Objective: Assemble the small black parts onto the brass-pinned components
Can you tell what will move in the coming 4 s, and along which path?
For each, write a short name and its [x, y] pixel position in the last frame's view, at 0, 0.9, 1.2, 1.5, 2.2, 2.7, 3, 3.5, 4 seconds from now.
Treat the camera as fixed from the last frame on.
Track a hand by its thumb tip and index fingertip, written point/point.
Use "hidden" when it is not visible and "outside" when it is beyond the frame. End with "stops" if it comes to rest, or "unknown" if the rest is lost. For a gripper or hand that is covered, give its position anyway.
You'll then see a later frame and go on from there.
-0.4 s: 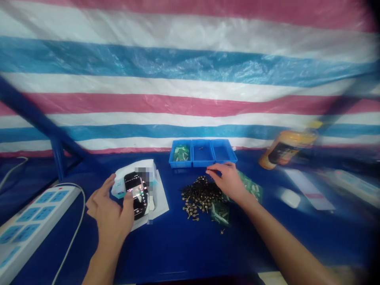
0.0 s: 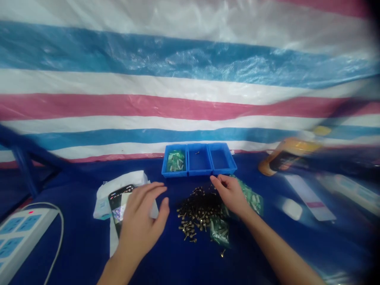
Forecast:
left hand: [159, 199]/[160, 190] [180, 195]/[185, 192] [184, 200]/[190, 197] [188, 201]/[193, 199] [203, 192]/[204, 191] [198, 193]/[199, 194] [197, 191]/[197, 192] [193, 194]/[196, 197] [200, 196]/[196, 205]
right hand: [212, 176]/[224, 189] [215, 186]/[207, 185] [215, 184]/[210, 185] [211, 184]/[207, 183] [208, 183]/[210, 191] [206, 182]/[215, 198] [210, 176]/[220, 192] [214, 174]/[219, 187] [216, 172]/[213, 176]

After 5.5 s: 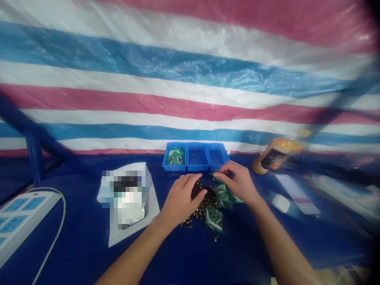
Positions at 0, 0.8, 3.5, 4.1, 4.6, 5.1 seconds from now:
small green plastic packet: [221, 177] [202, 179] [222, 176] stops
left hand: [203, 189]/[203, 176] [197, 181]/[197, 182] unknown
right hand: [216, 174]/[222, 177] [203, 179]/[204, 182] unknown

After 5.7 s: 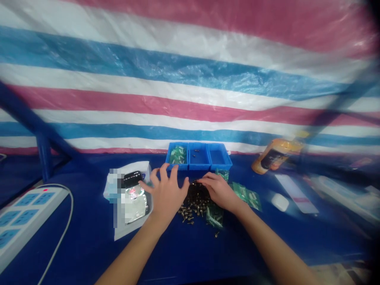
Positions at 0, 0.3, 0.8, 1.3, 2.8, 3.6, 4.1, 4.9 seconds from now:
left hand: [184, 178]/[178, 168] [181, 175]/[171, 163] [178, 172]/[168, 161] [186, 178]/[181, 168] [197, 189]/[198, 182] [199, 190]/[199, 183] [201, 195]/[199, 182] [200, 195]/[200, 183]
right hand: [205, 183]/[196, 182] [206, 181]/[202, 181] [205, 183]/[211, 189] [216, 166]/[221, 179] [207, 184]/[206, 186] stops

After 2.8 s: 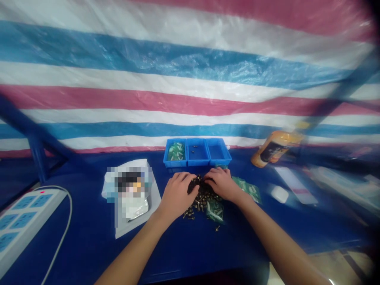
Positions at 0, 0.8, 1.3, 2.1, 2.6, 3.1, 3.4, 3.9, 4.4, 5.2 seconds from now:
right hand: [206, 180]/[204, 182] [208, 180]/[205, 182] [207, 182]/[207, 183] [207, 180]/[206, 182] [207, 181]/[205, 184] [206, 180]/[205, 183] [206, 176]/[204, 177] [200, 177]/[198, 178] [199, 177]/[198, 181] [218, 161]/[217, 163]

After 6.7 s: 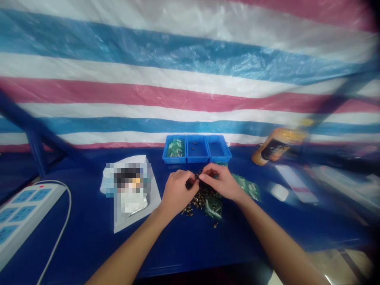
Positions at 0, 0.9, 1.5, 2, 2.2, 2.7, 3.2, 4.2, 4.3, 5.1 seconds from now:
small black brass-pinned component: [198, 177] [198, 176] [198, 175] [226, 154] [221, 155] [218, 149] hidden hidden hidden hidden
left hand: [195, 181]/[194, 185] [195, 177]/[196, 177] [197, 179]/[197, 178] [196, 179]/[198, 177] [197, 180]/[199, 179] [196, 179]/[198, 178] [195, 183]/[196, 179] [197, 181]/[198, 176] [199, 181]/[199, 174] [199, 181]/[196, 178]
right hand: [200, 177]/[204, 178] [199, 179]/[201, 186] [200, 175]/[200, 183] [224, 153]/[224, 161] [223, 153]/[222, 158] [203, 178]/[203, 173] [202, 181]/[201, 181] [203, 174]/[201, 177] [203, 174]/[201, 176] [199, 176]/[197, 177]

